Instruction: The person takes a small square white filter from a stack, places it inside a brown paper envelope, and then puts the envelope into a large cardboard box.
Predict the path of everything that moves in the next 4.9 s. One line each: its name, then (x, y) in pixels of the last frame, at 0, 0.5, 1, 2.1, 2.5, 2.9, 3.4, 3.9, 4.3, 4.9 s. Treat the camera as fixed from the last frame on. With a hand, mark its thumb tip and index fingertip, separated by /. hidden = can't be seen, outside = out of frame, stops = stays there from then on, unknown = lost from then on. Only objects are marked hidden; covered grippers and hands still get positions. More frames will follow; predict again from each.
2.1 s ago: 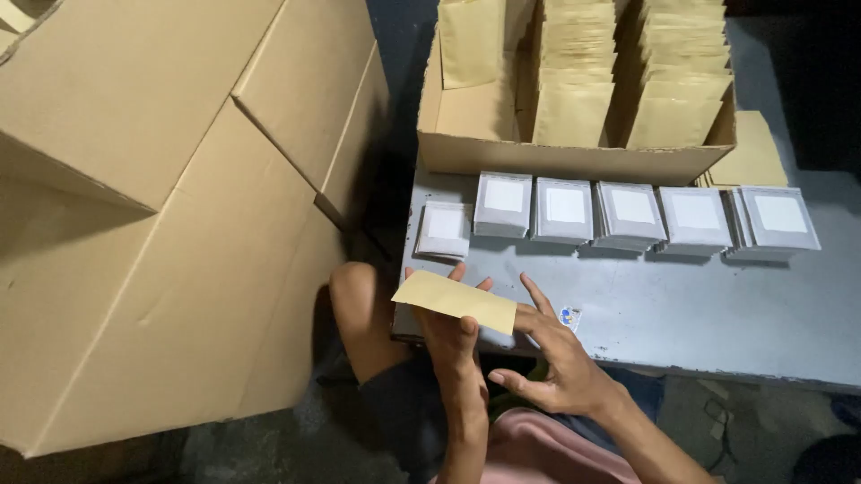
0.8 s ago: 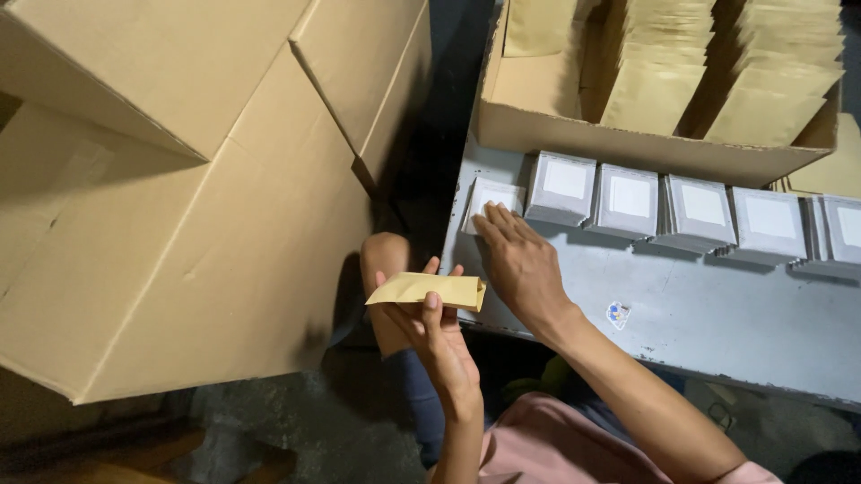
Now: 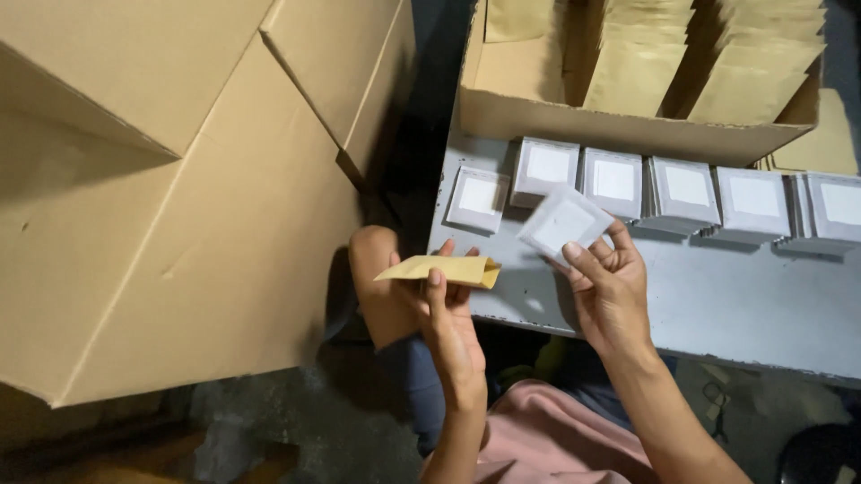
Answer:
brown paper envelope: (441, 270) (465, 260) (501, 280) (573, 312) (565, 299) (651, 286) (646, 247) (576, 255) (588, 233) (639, 103)
white square filter: (564, 227) (554, 274) (597, 301) hidden hidden hidden hidden hidden hidden hidden
left hand: (433, 274)/(394, 254) (461, 259)/(423, 244) (518, 282)/(445, 259) (588, 324)/(511, 277) (545, 300)/(520, 263) (588, 314)/(622, 288) (615, 294)/(600, 321) (537, 238)/(543, 261) (552, 212)/(551, 242) (606, 79)/(595, 80)
right hand: (569, 250)/(592, 218) (559, 280)/(570, 274) (589, 302)/(594, 297) (627, 328)/(615, 326) (639, 343)/(644, 334) (658, 293)/(663, 284) (664, 238)/(659, 233) (595, 302)/(592, 289) (613, 294)/(605, 276) (640, 132)/(653, 107)

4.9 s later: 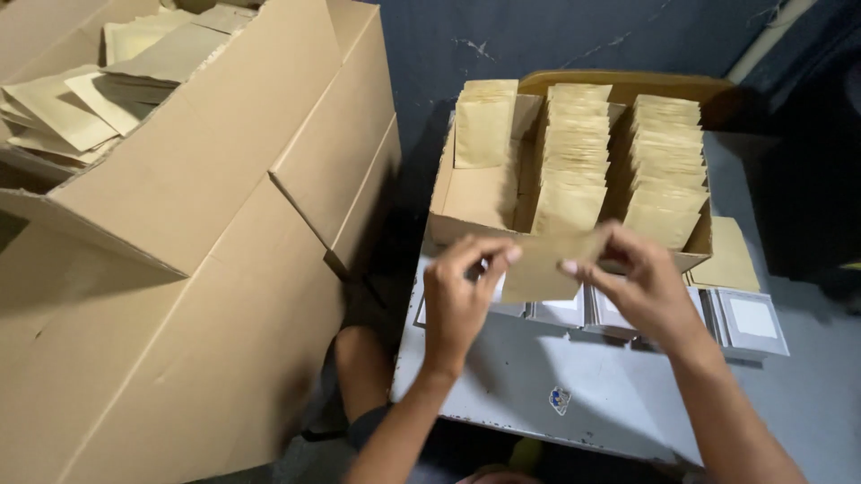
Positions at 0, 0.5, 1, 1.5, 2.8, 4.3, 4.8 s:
brown paper envelope: (549, 266) (486, 162) (475, 152) (473, 142) (482, 155) stops
brown paper envelope: (728, 257) (728, 257) (728, 257) (728, 257) (725, 257) (503, 348) (490, 351)
left hand: (522, 250)/(517, 248) (480, 173)/(457, 165) (473, 158)/(464, 163) (480, 160)/(461, 157) (471, 338)/(474, 325) (471, 351)/(468, 372) (452, 348)/(454, 369)
right hand: (559, 278)/(568, 259) (510, 150)/(508, 124) (492, 139)/(488, 121) (494, 141)/(502, 87) (737, 262)/(760, 263) (535, 356)/(540, 348) (544, 359)/(549, 338)

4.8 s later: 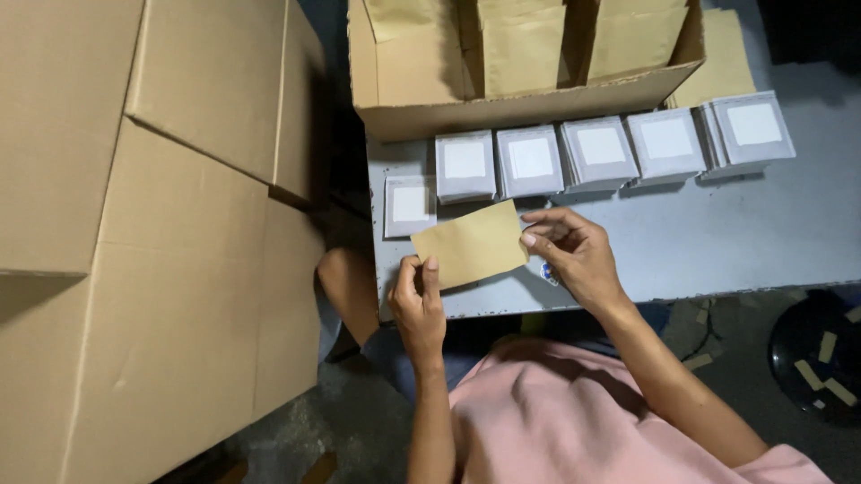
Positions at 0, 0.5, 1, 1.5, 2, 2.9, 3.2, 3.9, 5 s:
brown paper envelope: (470, 245) (465, 257) (463, 261) (463, 256) (467, 259) (462, 250) (472, 247) (471, 237) (425, 279)
left hand: (422, 258)/(431, 278) (428, 261)/(427, 277) (448, 270)/(425, 266) (458, 261)/(429, 256) (460, 267)/(436, 267) (448, 267)/(429, 259) (436, 263)/(427, 266) (402, 230)/(409, 241) (359, 278)/(373, 279)
right hand: (524, 241)/(526, 217) (515, 253)/(527, 237) (513, 257)/(513, 236) (512, 256)/(512, 236) (508, 256)/(512, 248) (501, 242)/(491, 238) (516, 250)/(504, 245) (519, 244)/(503, 241) (471, 343)/(438, 286)

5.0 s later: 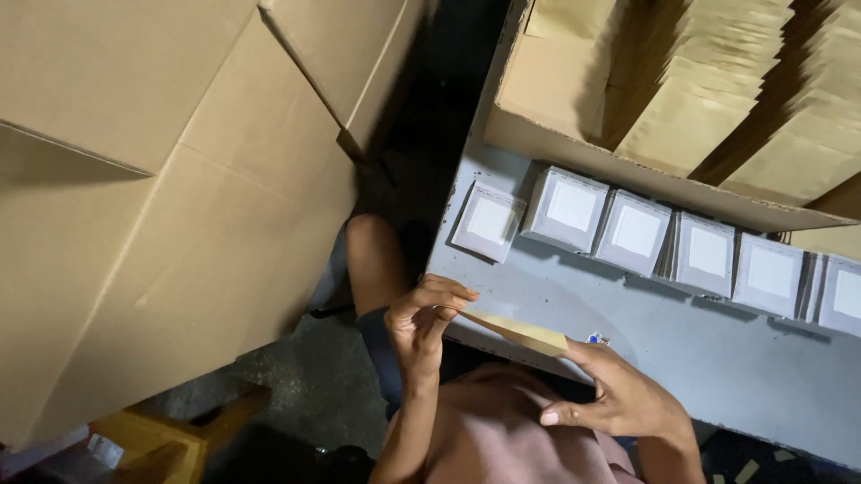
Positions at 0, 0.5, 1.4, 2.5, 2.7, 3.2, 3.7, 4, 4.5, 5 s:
brown paper envelope: (517, 332) (444, 294) (396, 282) (406, 268) (418, 270) (487, 263) (499, 267) (505, 277) (480, 269) (482, 264)
white square filter: (488, 221) (488, 221) (487, 214) (520, 260) (543, 271) (590, 290) (570, 302) (563, 307) (537, 303) hidden
left hand: (454, 306)/(461, 309) (443, 338)/(415, 246) (405, 296)/(346, 257) (406, 285)/(351, 245) (417, 285)/(365, 245) (475, 261)/(446, 230) (511, 278)/(447, 232) (521, 291)/(456, 241) (496, 285)/(430, 233) (495, 278)/(434, 230)
right hand: (539, 419)/(516, 337) (465, 420)/(451, 311) (471, 269)/(461, 231) (531, 280)/(530, 269) (585, 286)/(585, 266) (596, 308)/(616, 302) (602, 321)/(601, 309) (583, 316)/(583, 304) (550, 303)/(559, 287) (547, 292)/(556, 270)

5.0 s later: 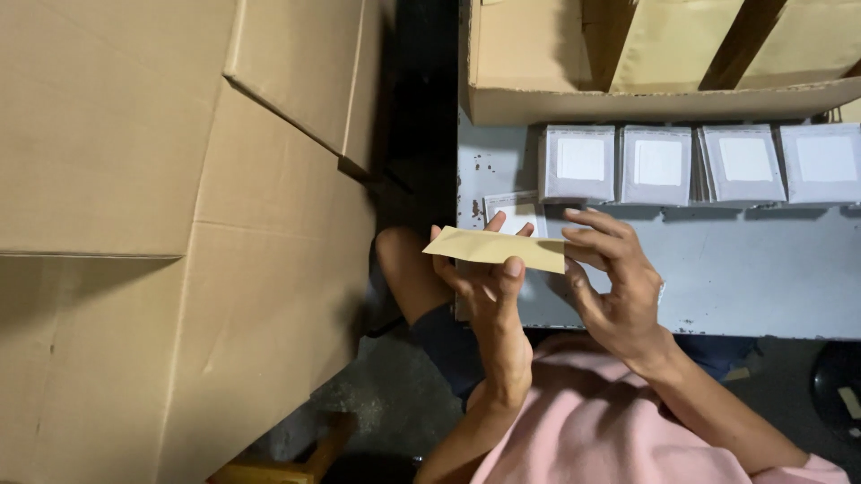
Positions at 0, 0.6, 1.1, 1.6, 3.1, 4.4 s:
brown paper envelope: (496, 249) (589, 261) (588, 250) (530, 252) (630, 234) outside
left hand: (511, 260)/(442, 230) (497, 280)/(522, 219) (548, 258)/(541, 247) (481, 233)/(502, 259) (607, 270)/(574, 290) outside/(492, 2)
right hand: (571, 257)/(572, 232) (614, 267)/(613, 247) (619, 242)/(611, 229) (574, 288)/(563, 309) (681, 209)/(683, 217) outside

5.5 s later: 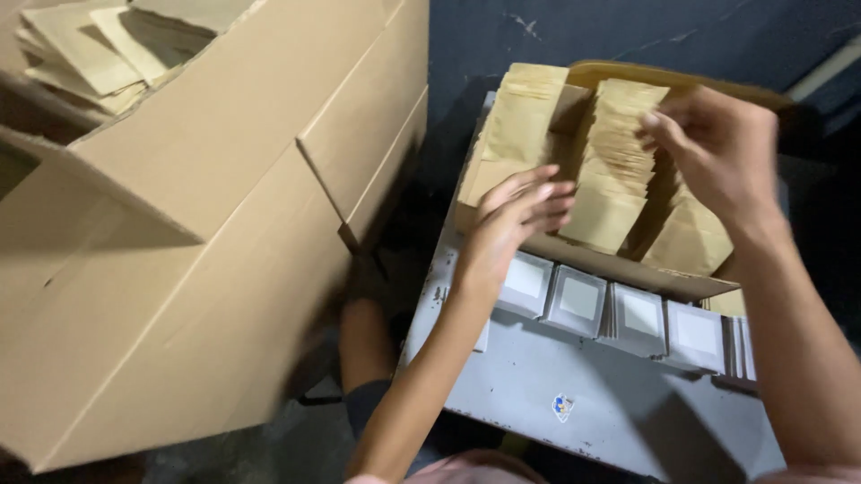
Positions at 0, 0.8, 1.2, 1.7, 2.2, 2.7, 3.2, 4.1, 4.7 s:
brown paper envelope: (727, 304) (750, 279) (752, 278) (808, 266) (620, 313) (512, 339) (498, 352) (503, 373) (503, 359)
left hand: (552, 189)/(557, 170) (477, 333)/(479, 330) (466, 328)/(469, 326) (469, 335)/(467, 326) (504, 342)/(498, 329) (487, 350)/(489, 364) (471, 351)/(448, 336) (450, 365)/(476, 350) (479, 362)/(442, 326)
right hand: (643, 116)/(651, 120) (745, 278)/(778, 274) (748, 286)/(775, 280) (829, 280)/(847, 260) (632, 333)/(649, 307) (552, 345)/(547, 356) (560, 353)/(556, 351) (546, 373)/(546, 375) (558, 371)/(578, 361)

